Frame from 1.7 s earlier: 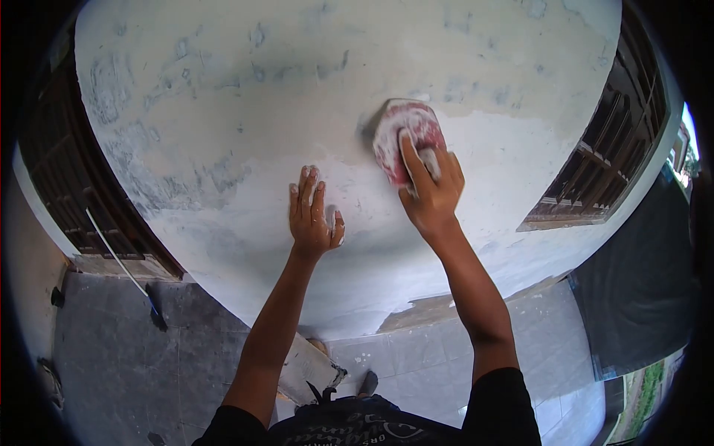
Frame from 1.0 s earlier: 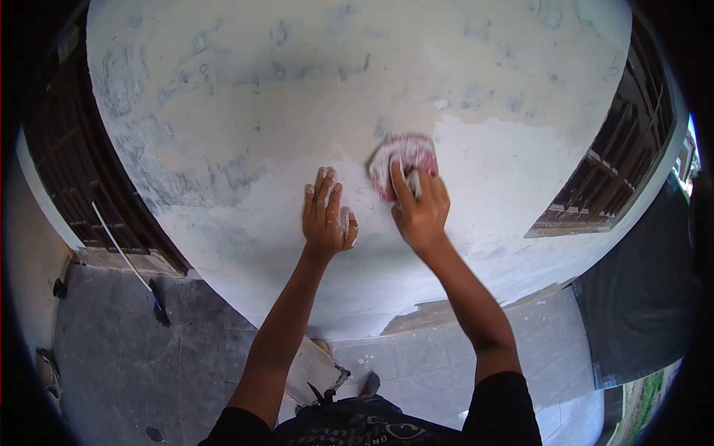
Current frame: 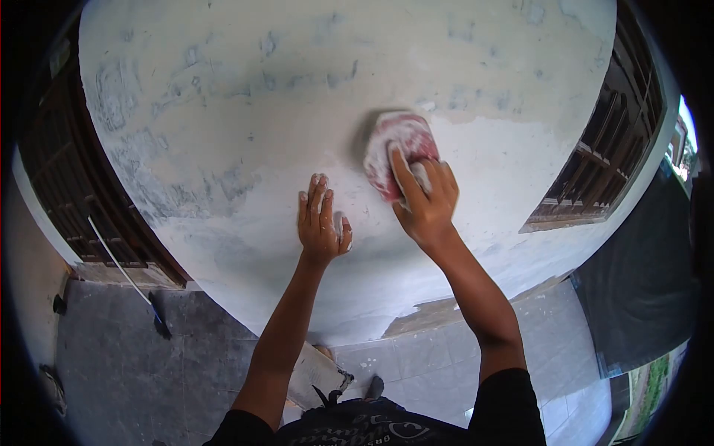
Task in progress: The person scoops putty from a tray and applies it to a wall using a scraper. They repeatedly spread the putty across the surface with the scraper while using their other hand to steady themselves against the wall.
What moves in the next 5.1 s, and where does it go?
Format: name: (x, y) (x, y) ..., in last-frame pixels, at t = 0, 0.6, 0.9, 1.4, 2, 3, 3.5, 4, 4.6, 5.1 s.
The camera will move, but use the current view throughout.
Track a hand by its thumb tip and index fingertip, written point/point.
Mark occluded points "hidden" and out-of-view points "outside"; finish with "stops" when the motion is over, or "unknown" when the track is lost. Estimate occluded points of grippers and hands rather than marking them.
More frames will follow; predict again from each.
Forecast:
red putty-covered scraper: (400, 153) (414, 143) (388, 216) (386, 182) (405, 162) (437, 169) (410, 163) (402, 233) (391, 212) (403, 166)
left hand: (341, 217)/(327, 188) (341, 216)/(327, 188) (341, 216)/(327, 188) (341, 217)/(326, 189) (354, 206)/(329, 163) (355, 195)/(329, 150) (355, 193)/(330, 148) stops
right hand: (401, 194)/(391, 154) (414, 184)/(408, 144) (389, 243)/(381, 209) (388, 216)/(380, 180) (403, 197)/(402, 160) (439, 216)/(442, 168) (416, 190)/(415, 160) (404, 259)/(404, 225) (400, 235)/(389, 206) (405, 194)/(407, 160)

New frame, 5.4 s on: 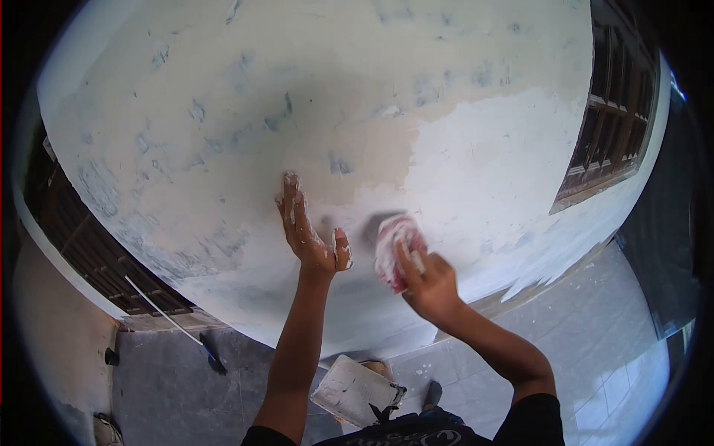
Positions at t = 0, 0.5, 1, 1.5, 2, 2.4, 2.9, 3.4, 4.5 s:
red putty-covered scraper: (399, 251) (392, 246) (379, 211) (393, 166) (416, 163) (395, 240) (381, 241) (393, 222) (394, 190)
right hand: (408, 271)/(400, 236) (401, 266)/(394, 231) (392, 236)/(378, 203) (402, 204)/(395, 163) (418, 214)/(419, 155) (400, 266)/(398, 221) (394, 261)/(381, 227) (403, 248)/(395, 214) (409, 224)/(396, 185)

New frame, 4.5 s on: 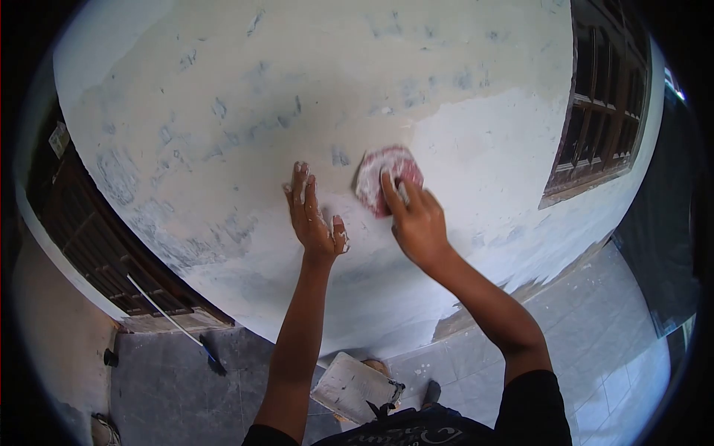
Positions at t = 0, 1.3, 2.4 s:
red putty-covered scraper: (388, 181) (418, 305) (372, 388)
left hand: (339, 214)/(310, 173) (349, 239)/(333, 199) (326, 379)/(318, 362)
right hand: (402, 212)/(390, 175) (423, 321)/(421, 308) (374, 393)/(375, 388)

